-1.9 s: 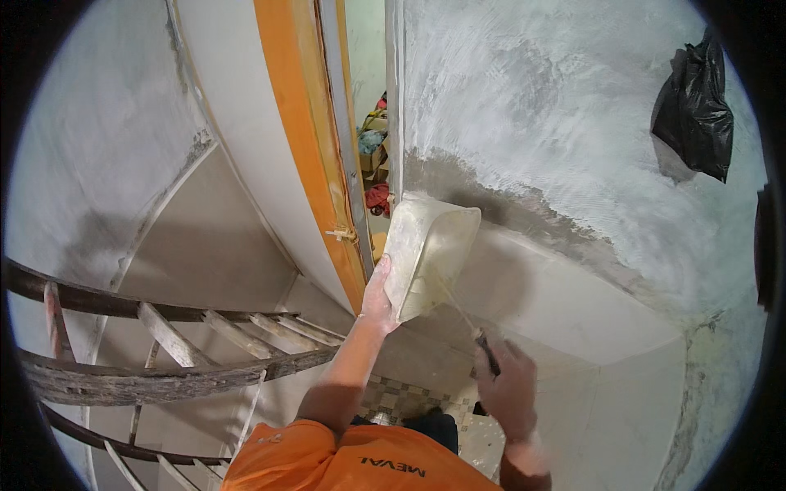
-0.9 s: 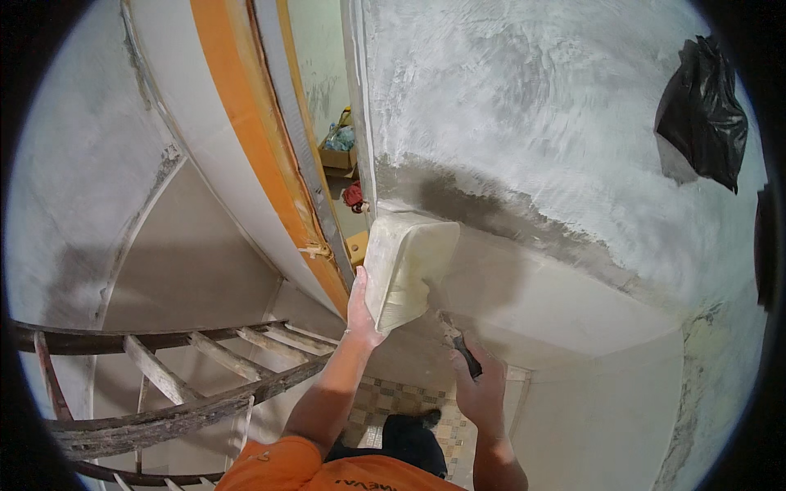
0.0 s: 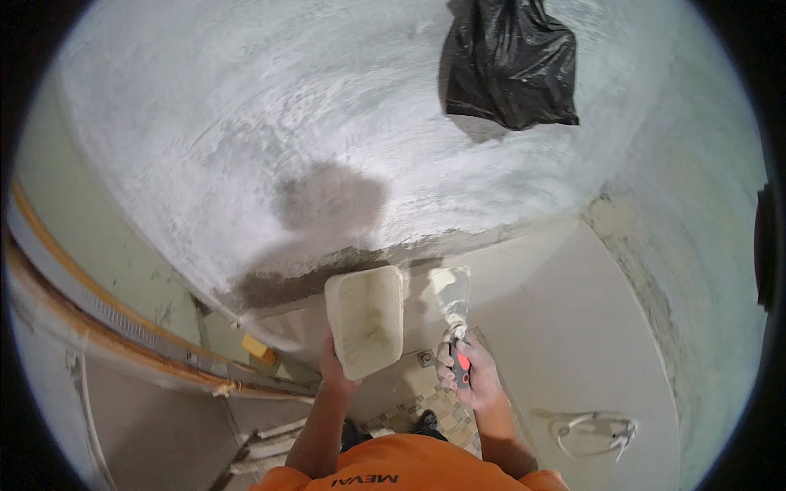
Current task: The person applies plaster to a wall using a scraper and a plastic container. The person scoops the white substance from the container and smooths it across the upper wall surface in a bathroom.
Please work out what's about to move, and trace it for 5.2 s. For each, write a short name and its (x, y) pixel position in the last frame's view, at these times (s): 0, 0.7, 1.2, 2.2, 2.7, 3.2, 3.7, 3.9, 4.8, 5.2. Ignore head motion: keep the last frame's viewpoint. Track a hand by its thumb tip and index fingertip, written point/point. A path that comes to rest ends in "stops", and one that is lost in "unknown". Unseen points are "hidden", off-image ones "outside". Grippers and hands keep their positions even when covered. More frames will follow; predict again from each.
white plastic plaster container: (366, 320) (295, 316) (284, 323) (379, 300) (397, 296) (437, 308) (445, 320) (421, 313) (324, 316) (295, 312)
metal scraper with red and black handle: (456, 319) (389, 299) (463, 249) (453, 326) (432, 355) (460, 368) (522, 328) (523, 288) (513, 257) (394, 297)
left hand: (326, 326)/(351, 312) (252, 323)/(275, 306) (249, 342)/(262, 317) (333, 308)/(361, 295) (346, 300)/(367, 285) (407, 291)/(418, 298) (412, 310)/(433, 308) (383, 311)/(403, 305) (276, 324)/(298, 303) (268, 340)/(262, 314)
right hand: (461, 341)/(448, 339) (371, 331)/(397, 312) (440, 264)/(439, 268) (458, 348)/(453, 339) (451, 373)/(447, 350) (483, 376)/(469, 369) (527, 344)/(508, 351) (513, 305)/(505, 308) (493, 273)/(497, 274) (383, 331)/(400, 315)

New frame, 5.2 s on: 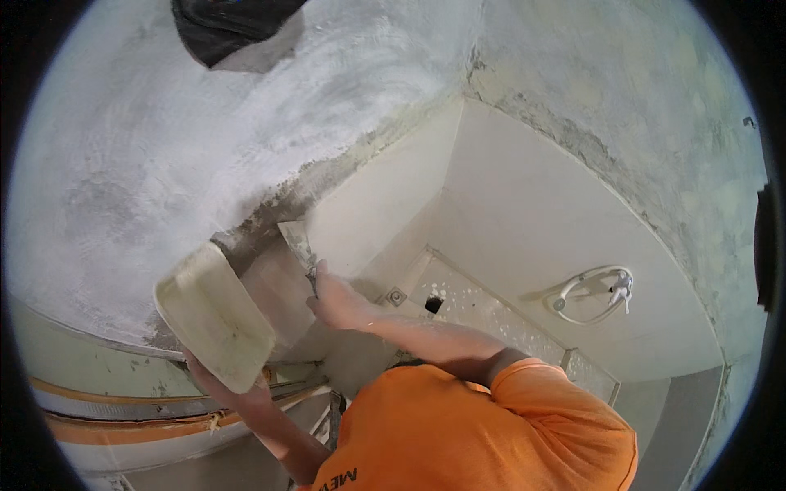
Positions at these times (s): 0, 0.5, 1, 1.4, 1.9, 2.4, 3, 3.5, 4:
white plastic plaster container: (215, 317) (227, 333) (227, 305) (206, 327) (218, 344) (208, 333) (211, 344) (232, 337) (262, 346)
metal scraper with red and black handle: (305, 255) (354, 188) (409, 173) (320, 250) (376, 166) (396, 179) (371, 230) (322, 246) (386, 159)
left hand: (202, 355)/(194, 335) (209, 367)/(205, 343) (205, 342)/(206, 315) (206, 363)/(185, 344) (212, 382)/(196, 359) (214, 368)/(189, 354) (214, 385)/(190, 363) (214, 370)/(214, 341) (224, 370)/(236, 344)
right hand: (311, 293)/(321, 269) (344, 207)/(349, 209) (400, 198)/(406, 195) (325, 280)/(331, 260) (360, 198)/(360, 204) (390, 202)/(398, 189) (367, 250)/(373, 228) (326, 277)/(332, 263) (374, 182)/(380, 183)

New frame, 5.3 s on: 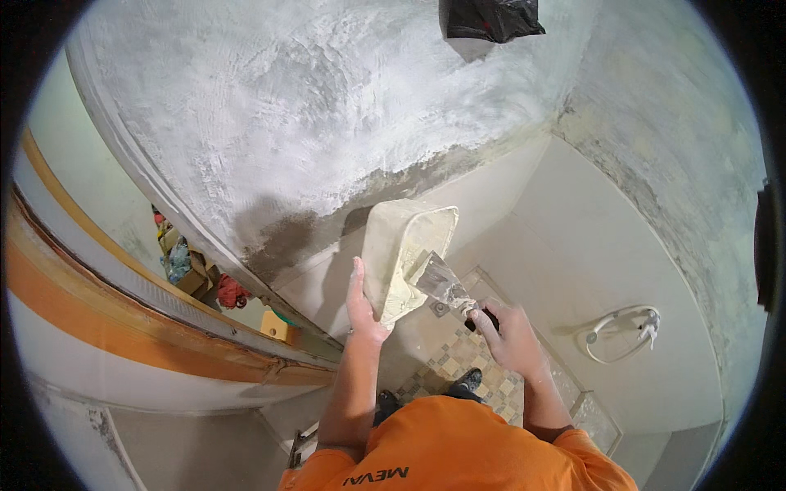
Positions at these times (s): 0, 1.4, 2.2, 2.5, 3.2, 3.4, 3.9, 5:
white plastic plaster container: (407, 257) (449, 209) (346, 263) (355, 249) (397, 241) (409, 244) (431, 255) (369, 296)
metal scraper with red and black handle: (452, 295) (515, 279) (463, 195) (433, 273) (489, 283) (482, 289) (481, 293) (462, 211)
left hand: (353, 258)/(378, 247) (426, 227)/(430, 221) (322, 300)/(334, 278) (335, 286)/(350, 262) (356, 270)/(370, 245) (373, 263)/(386, 249) (403, 260)/(407, 258) (334, 317)/(344, 296)
right hand: (475, 315)/(476, 317) (522, 294)/(521, 301) (465, 217)/(460, 216) (452, 288)/(443, 262) (525, 295)/(509, 273) (513, 299)/(496, 286) (515, 291)/(491, 286) (455, 233)/(452, 234)

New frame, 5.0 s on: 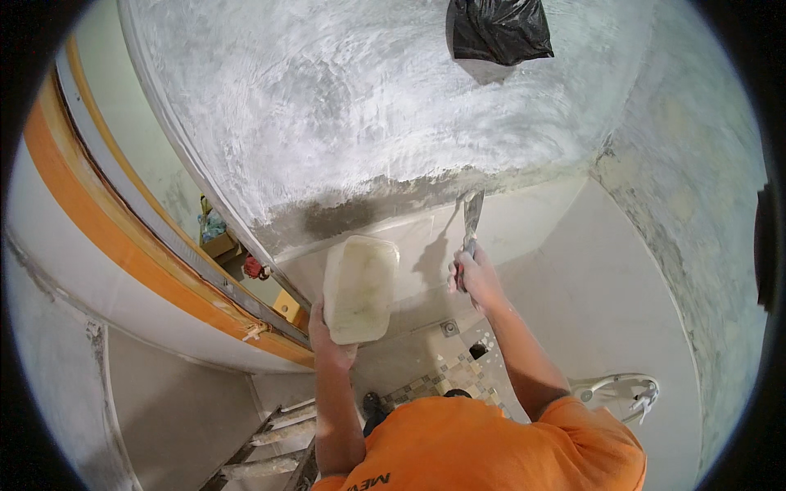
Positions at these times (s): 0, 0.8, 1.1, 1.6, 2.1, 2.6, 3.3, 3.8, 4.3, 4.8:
white plastic plaster container: (360, 290) (320, 300) (316, 312) (300, 308) (303, 324) (327, 303) (303, 304) (307, 331) (309, 328) (277, 354)
metal scraper with red and black handle: (470, 233) (473, 237) (481, 202) (390, 265) (405, 234) (519, 213) (417, 258) (411, 207) (427, 240) (339, 265)
left hand: (322, 298)/(338, 284) (287, 315)/(297, 297) (284, 332)/(293, 312) (273, 333)/(281, 304) (277, 340)/(285, 320) (300, 326)/(306, 301) (283, 323)/(290, 300) (277, 341)/(286, 321) (272, 342)/(284, 323) (253, 371)/(255, 350)
right hand: (458, 253)/(456, 253) (459, 260)/(463, 256) (466, 219)/(470, 217) (387, 299)/(398, 270) (394, 254)/(408, 241) (504, 233)/(506, 228) (416, 288)/(422, 262) (391, 237)/(417, 216) (412, 272)/(433, 246) (335, 297)/(349, 274)

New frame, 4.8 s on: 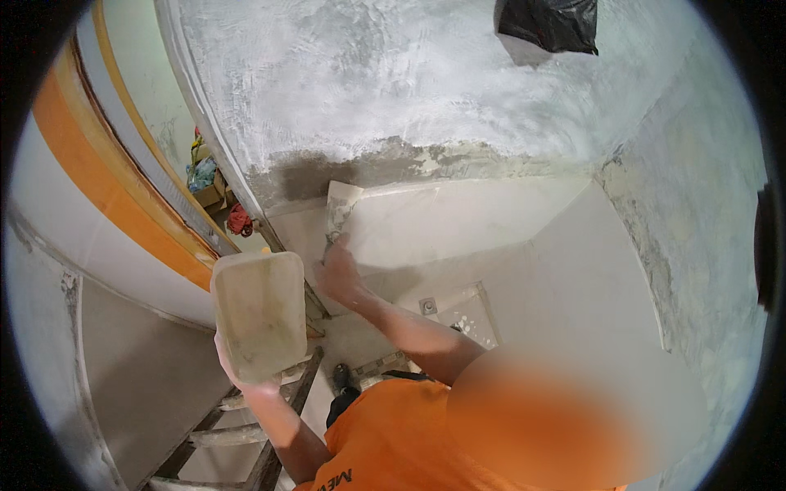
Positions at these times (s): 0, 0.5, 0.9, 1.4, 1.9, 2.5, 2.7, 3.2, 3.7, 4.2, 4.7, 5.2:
white plastic plaster container: (260, 314) (342, 269) (403, 243) (318, 230) (334, 203) (333, 245) (353, 240) (326, 225) (324, 202) (358, 201) (268, 206) (276, 210)
metal scraper with red and black handle: (336, 225) (434, 264) (415, 299) (450, 310) (507, 283) (491, 249) (458, 234) (435, 220) (420, 268) (443, 277) (499, 266) (457, 293)
left hand: (233, 331)/(237, 308) (305, 282)/(319, 265) (356, 255)/(378, 239) (276, 265)/(303, 228) (272, 254)/(305, 206) (269, 300)/(292, 247) (285, 294)/(307, 240) (249, 283)/(283, 221) (252, 262)/(283, 203) (272, 255)/(300, 189) (251, 234)/(261, 177) (237, 243)/(248, 182)
right hand: (328, 258)/(345, 236) (444, 286)/(433, 305) (433, 304)/(424, 332) (461, 316)/(457, 332) (522, 300)/(510, 295) (539, 265)/(530, 233) (511, 257)/(494, 219) (501, 261)/(483, 210) (476, 271)/(457, 242) (490, 283)/(474, 254) (555, 272)/(544, 247) (508, 306)/(496, 275)

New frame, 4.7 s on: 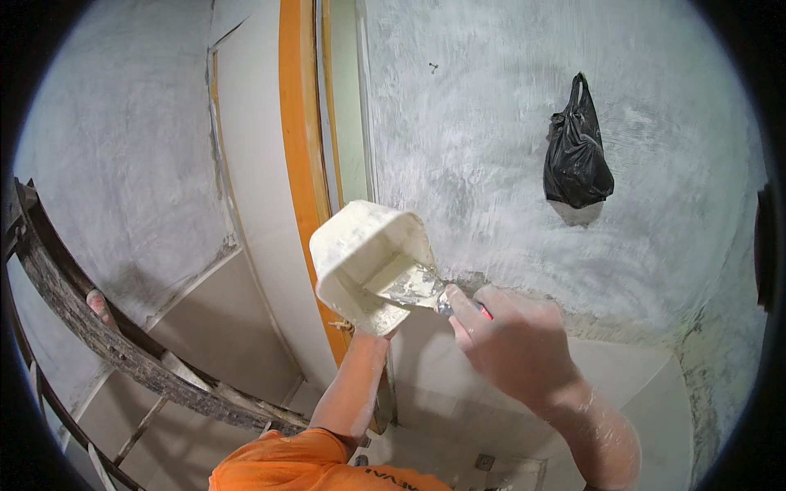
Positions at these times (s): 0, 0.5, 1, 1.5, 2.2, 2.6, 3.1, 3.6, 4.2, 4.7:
white plastic plaster container: (372, 265) (376, 270) (389, 269) (407, 304) (381, 360) (369, 341) (336, 331) (325, 334) (304, 328) (316, 325)
metal scraper with red and black handle: (424, 291) (413, 310) (422, 317) (438, 360) (469, 423) (450, 341) (418, 295) (461, 312) (439, 307) (413, 297)
left hand: (357, 272)/(376, 251) (349, 272)/(369, 251) (346, 278)/(374, 255) (369, 303)/(394, 294) (359, 361)/(376, 353) (341, 324)/(362, 328) (307, 318)/(325, 319) (294, 318)/(314, 319) (282, 318)/(298, 314) (286, 318)/(308, 315)
right hand: (471, 322)/(462, 300) (448, 347)/(439, 315) (457, 359)/(450, 326) (467, 386)/(467, 370) (473, 433)/(455, 433) (452, 359)/(457, 355) (424, 301)/(440, 303) (462, 319)/(479, 328) (436, 309)/(454, 313) (417, 303)/(433, 311)

